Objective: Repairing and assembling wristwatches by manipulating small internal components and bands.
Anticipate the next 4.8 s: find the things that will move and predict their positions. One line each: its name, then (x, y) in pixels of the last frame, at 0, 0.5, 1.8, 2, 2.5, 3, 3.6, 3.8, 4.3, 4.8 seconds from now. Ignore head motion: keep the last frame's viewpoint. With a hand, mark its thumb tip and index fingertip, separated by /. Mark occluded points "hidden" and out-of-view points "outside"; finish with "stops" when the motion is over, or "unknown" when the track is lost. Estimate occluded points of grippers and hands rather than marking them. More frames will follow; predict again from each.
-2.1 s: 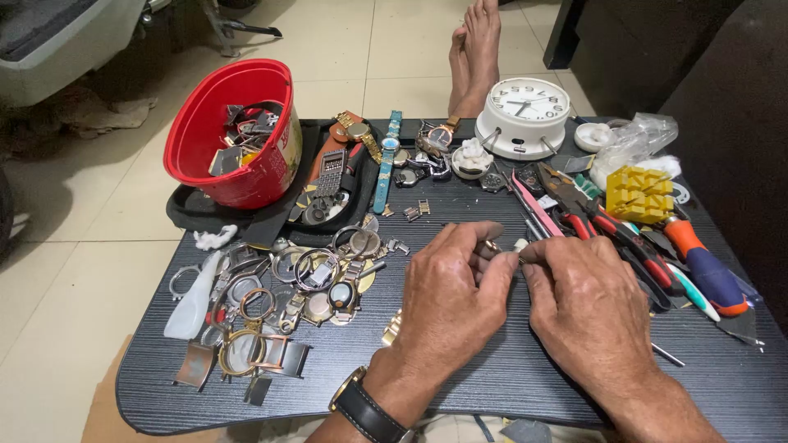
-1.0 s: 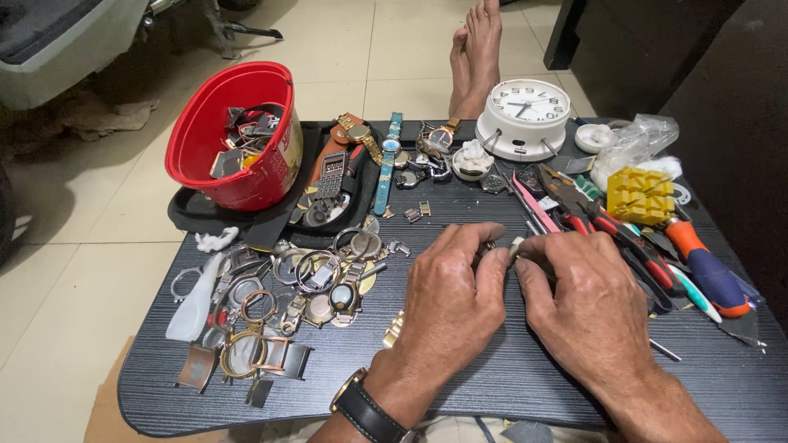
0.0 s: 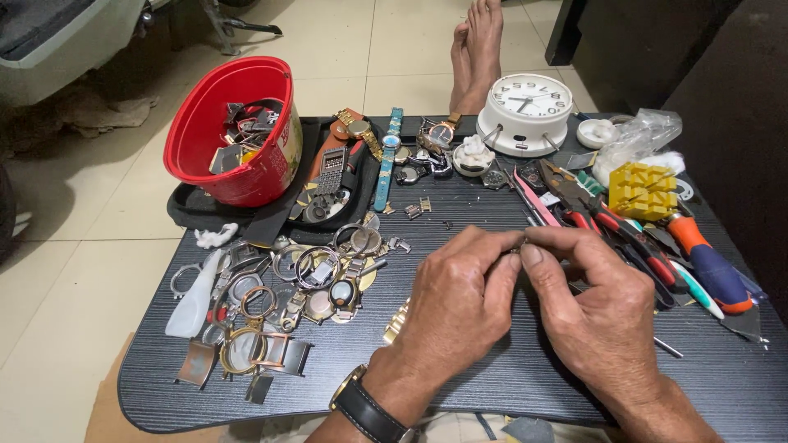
gold metal-band wristwatch: (398, 322) (394, 324) (496, 242) (500, 242) (504, 246) (513, 253) (518, 257) (520, 258) (517, 261) (507, 250)
left hand: (513, 262)/(523, 242) (512, 258)/(515, 252) (488, 244)/(495, 229) (490, 246)/(495, 234) (494, 248)/(503, 242) (502, 255)/(511, 249) (509, 257)/(514, 251) (507, 260)/(515, 252) (508, 259)/(519, 249) (502, 266)/(512, 242)
right hand: (532, 260)/(530, 240) (531, 255)/(527, 248) (512, 260)/(508, 248) (512, 262)/(514, 243) (519, 256)/(515, 242) (526, 267)/(521, 271) (530, 272)/(525, 274) (534, 274)/(528, 278) (537, 262)/(526, 261) (527, 260)/(523, 269)

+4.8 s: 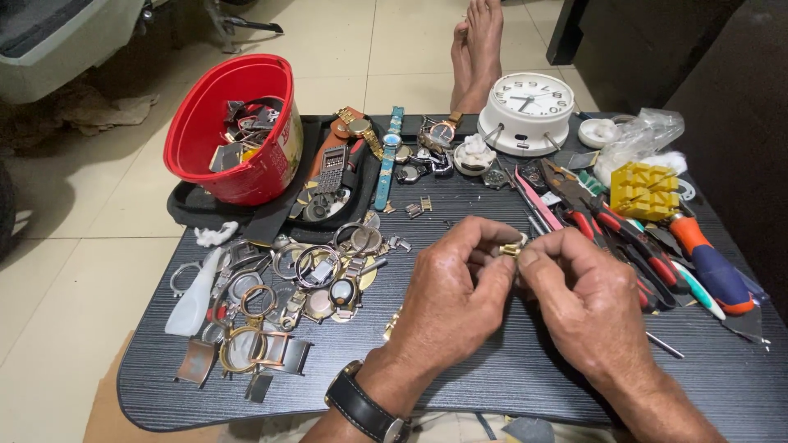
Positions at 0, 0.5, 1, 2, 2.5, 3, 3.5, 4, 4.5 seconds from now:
left hand: (504, 265)/(514, 242) (499, 256)/(509, 233) (502, 252)/(510, 237) (498, 249)/(508, 239) (496, 249)/(506, 230) (495, 249)/(502, 229) (499, 253)/(503, 250) (496, 253)/(500, 249) (496, 258)/(503, 243)
right hand: (528, 259)/(524, 268) (527, 260)/(519, 263) (526, 262)/(519, 267) (528, 258)/(521, 266) (528, 258)/(518, 264) (529, 258)/(520, 264) (523, 263)/(515, 265) (519, 264)/(513, 263) (519, 269)/(514, 244)

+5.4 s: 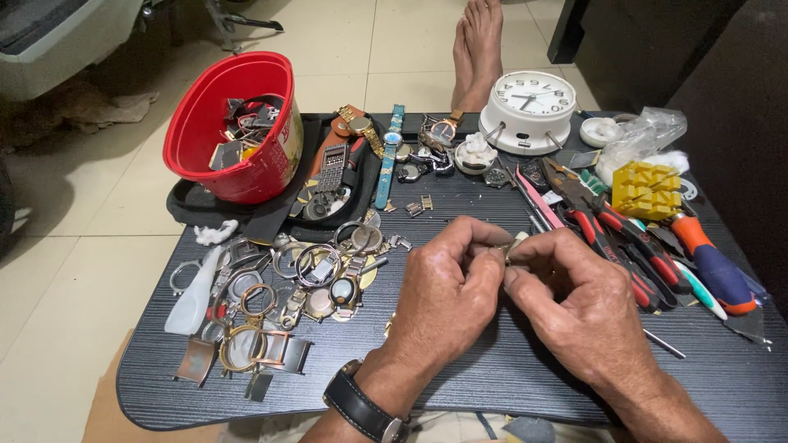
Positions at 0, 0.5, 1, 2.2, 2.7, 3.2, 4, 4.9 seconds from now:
gold metal-band wristwatch: (504, 252) (380, 323) (378, 304) stops
left hand: (490, 256)/(505, 248) (476, 244)/(482, 233) (481, 245)/(485, 240) (491, 259)/(494, 239) (494, 265)/(494, 255) (492, 261)/(495, 258) (497, 267)/(503, 262) (503, 265)/(514, 253)
right hand: (515, 282)/(514, 265) (512, 278)/(515, 267) (521, 267)/(518, 258) (541, 227)/(539, 221) (518, 261)/(510, 255) (518, 269)/(509, 257) (523, 270)/(509, 260) (525, 265)/(511, 255)

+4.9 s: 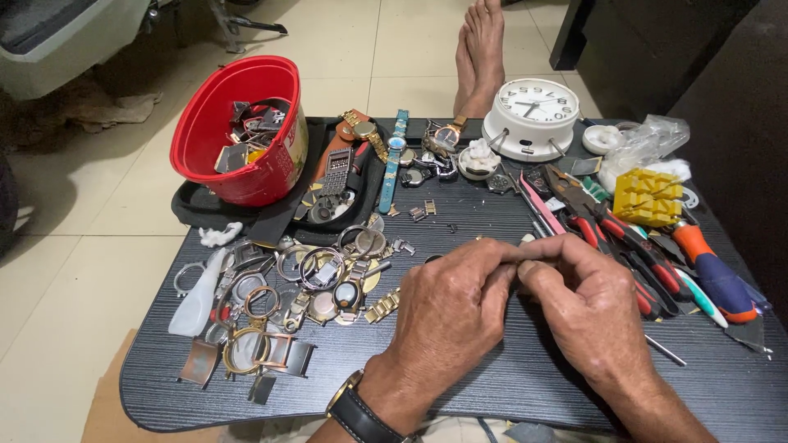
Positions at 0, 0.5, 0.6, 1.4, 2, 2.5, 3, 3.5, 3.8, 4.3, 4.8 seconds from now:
left hand: (508, 272)/(520, 261) (508, 273)/(519, 261) (507, 272)/(521, 260) (502, 261)/(500, 257) (496, 259)/(498, 259) (495, 259)/(502, 258) (495, 260)/(502, 262) (499, 262)/(505, 263) (496, 258)/(499, 233) (496, 261)/(504, 256) (490, 254)/(499, 248)
right hand: (529, 272)/(515, 262) (533, 272)/(515, 267) (532, 272)/(516, 267) (527, 267)/(512, 269) (521, 282)/(520, 280) (528, 283)/(523, 281) (519, 283)/(519, 294) (522, 284)/(523, 294) (521, 278)/(517, 286) stops

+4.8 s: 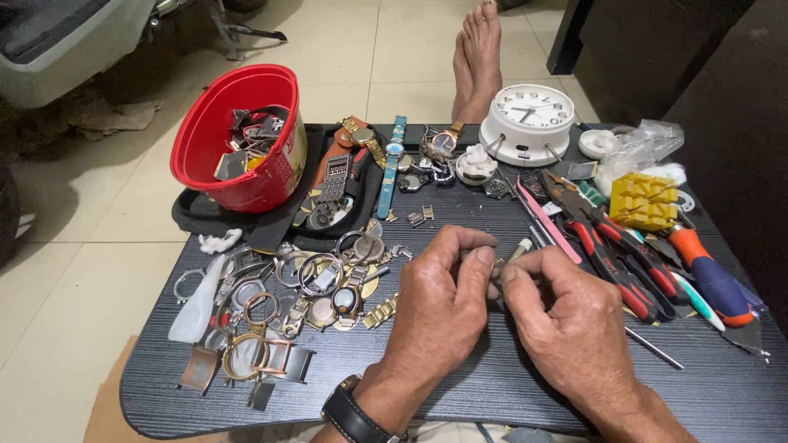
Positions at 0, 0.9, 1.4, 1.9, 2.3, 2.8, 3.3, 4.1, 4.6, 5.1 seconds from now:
gold metal-band wristwatch: (383, 311) (386, 308) (388, 307) (480, 251) (445, 269) (448, 266) (416, 130) (394, 162) stops
left hand: (485, 258)/(494, 251) (500, 270)/(505, 264) (505, 276)/(509, 273) (467, 243)/(470, 245) (416, 257)/(435, 241) (448, 284)/(436, 259) (428, 133)/(406, 114) (369, 159)/(375, 149) (341, 190)/(346, 184) (348, 266)/(342, 238)
right hand: (513, 280)/(509, 285) (524, 269)/(518, 272) (529, 278)/(515, 281) (530, 265)/(518, 269) (484, 285)/(481, 265) (484, 287)/(481, 277) (483, 282)/(483, 274) (478, 276)/(477, 276) (408, 264)/(402, 255) (382, 266)/(377, 220)

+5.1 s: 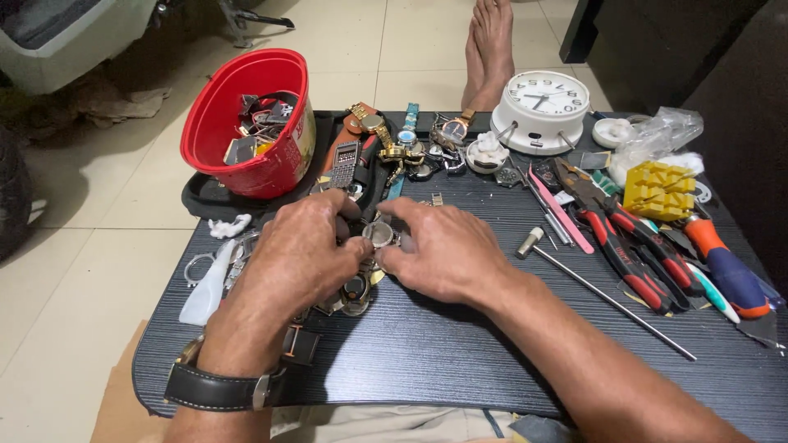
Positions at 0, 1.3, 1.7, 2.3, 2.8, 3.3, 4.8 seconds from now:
silver watch case with partial link band: (380, 234) (482, 234) (494, 269) (508, 266) (521, 264) hidden hidden
small dark watch case with pale center: (355, 288) hidden hidden (372, 270) (365, 268) hidden hidden
left hand: (359, 253)/(353, 226) (417, 268)/(405, 246) (402, 264)/(389, 247) (382, 300)/(365, 262) (361, 291)/(357, 272) (395, 260)/(388, 256) (360, 263)/(355, 270)
right hand: (393, 254)/(388, 208) (484, 251)/(495, 221) (495, 284)/(522, 262) (452, 259)/(451, 263) (411, 287)/(413, 286) (447, 263)/(451, 261) (436, 229)/(447, 236)

